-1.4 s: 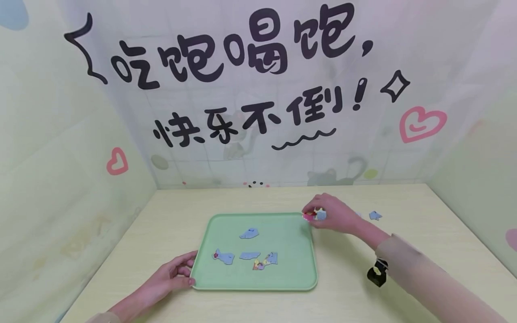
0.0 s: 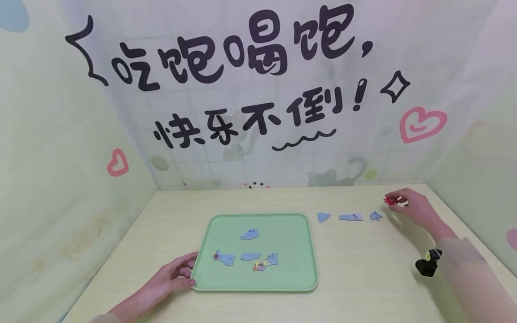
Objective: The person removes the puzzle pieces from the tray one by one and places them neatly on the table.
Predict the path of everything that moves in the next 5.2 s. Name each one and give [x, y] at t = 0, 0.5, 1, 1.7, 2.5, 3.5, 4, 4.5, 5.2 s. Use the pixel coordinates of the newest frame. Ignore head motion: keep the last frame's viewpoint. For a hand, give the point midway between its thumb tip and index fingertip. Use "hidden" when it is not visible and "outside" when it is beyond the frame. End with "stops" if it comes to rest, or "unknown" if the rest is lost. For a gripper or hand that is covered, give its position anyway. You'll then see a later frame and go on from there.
red puzzle piece: [392, 202] [394, 210] [394, 215] stops
right hand: [377, 202] [381, 210] [380, 216] [381, 217] [382, 217] [335, 202] [293, 211] [266, 237] [260, 259]

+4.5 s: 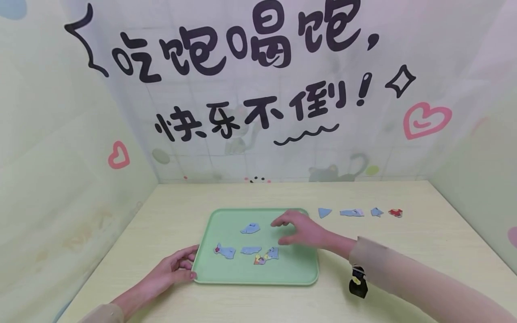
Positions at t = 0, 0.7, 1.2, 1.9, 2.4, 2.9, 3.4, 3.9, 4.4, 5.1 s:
blue and yellow puzzle piece: [267, 257] [266, 257] [266, 258] [268, 257] [275, 252] [282, 248] [302, 231] [322, 226] [328, 234] [328, 240]
right hand: [267, 232] [261, 254] [261, 256] [264, 257] [272, 254] [279, 249] [295, 234] [315, 229] [323, 237] [321, 244]

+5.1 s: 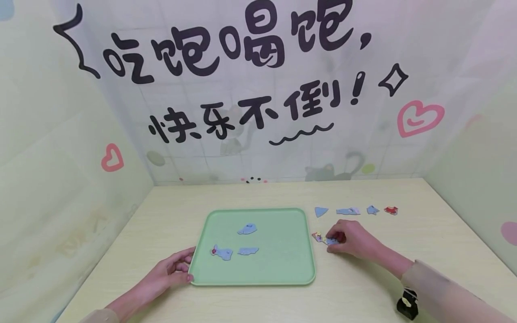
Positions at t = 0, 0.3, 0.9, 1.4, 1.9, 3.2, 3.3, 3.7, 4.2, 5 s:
right hand: [317, 244] [321, 244] [322, 244] [321, 244] [320, 244] [297, 215] [289, 213] [259, 214] [242, 224] [242, 229]

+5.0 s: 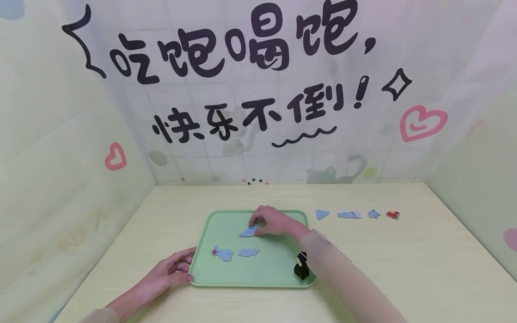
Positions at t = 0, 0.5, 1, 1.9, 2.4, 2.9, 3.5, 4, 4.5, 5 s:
wide curved blue puzzle piece: [250, 231] [260, 224] [272, 218] [310, 217] [328, 222] [342, 229] [350, 237] [354, 242] stops
right hand: [243, 230] [253, 223] [266, 217] [305, 216] [323, 222] [337, 228] [345, 236] [346, 240] stops

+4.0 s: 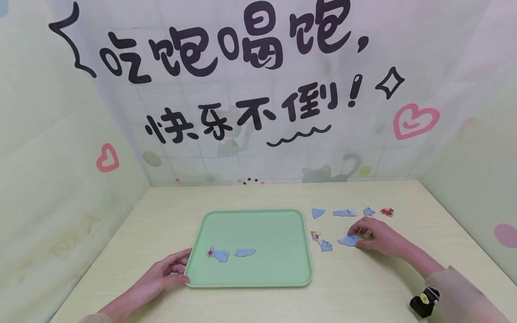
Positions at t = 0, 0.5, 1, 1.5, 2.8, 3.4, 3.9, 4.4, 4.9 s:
right hand: [341, 238] [342, 239] [343, 240] [343, 240] [343, 241] [343, 242] [331, 232] [295, 219] [261, 231]

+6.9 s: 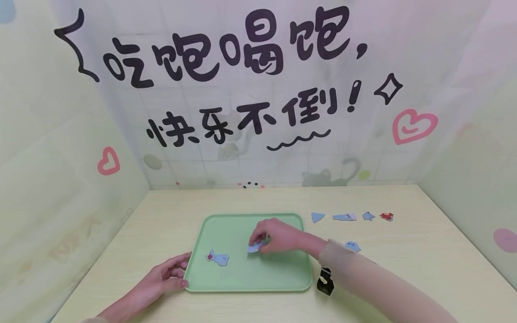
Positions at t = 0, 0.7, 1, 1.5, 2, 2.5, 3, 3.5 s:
narrow blue puzzle piece: [257, 247] [272, 237] [279, 236] [296, 230] [320, 226] [344, 226] [365, 227] [375, 235]
right hand: [247, 247] [263, 237] [269, 235] [287, 229] [310, 224] [334, 226] [355, 226] [365, 234]

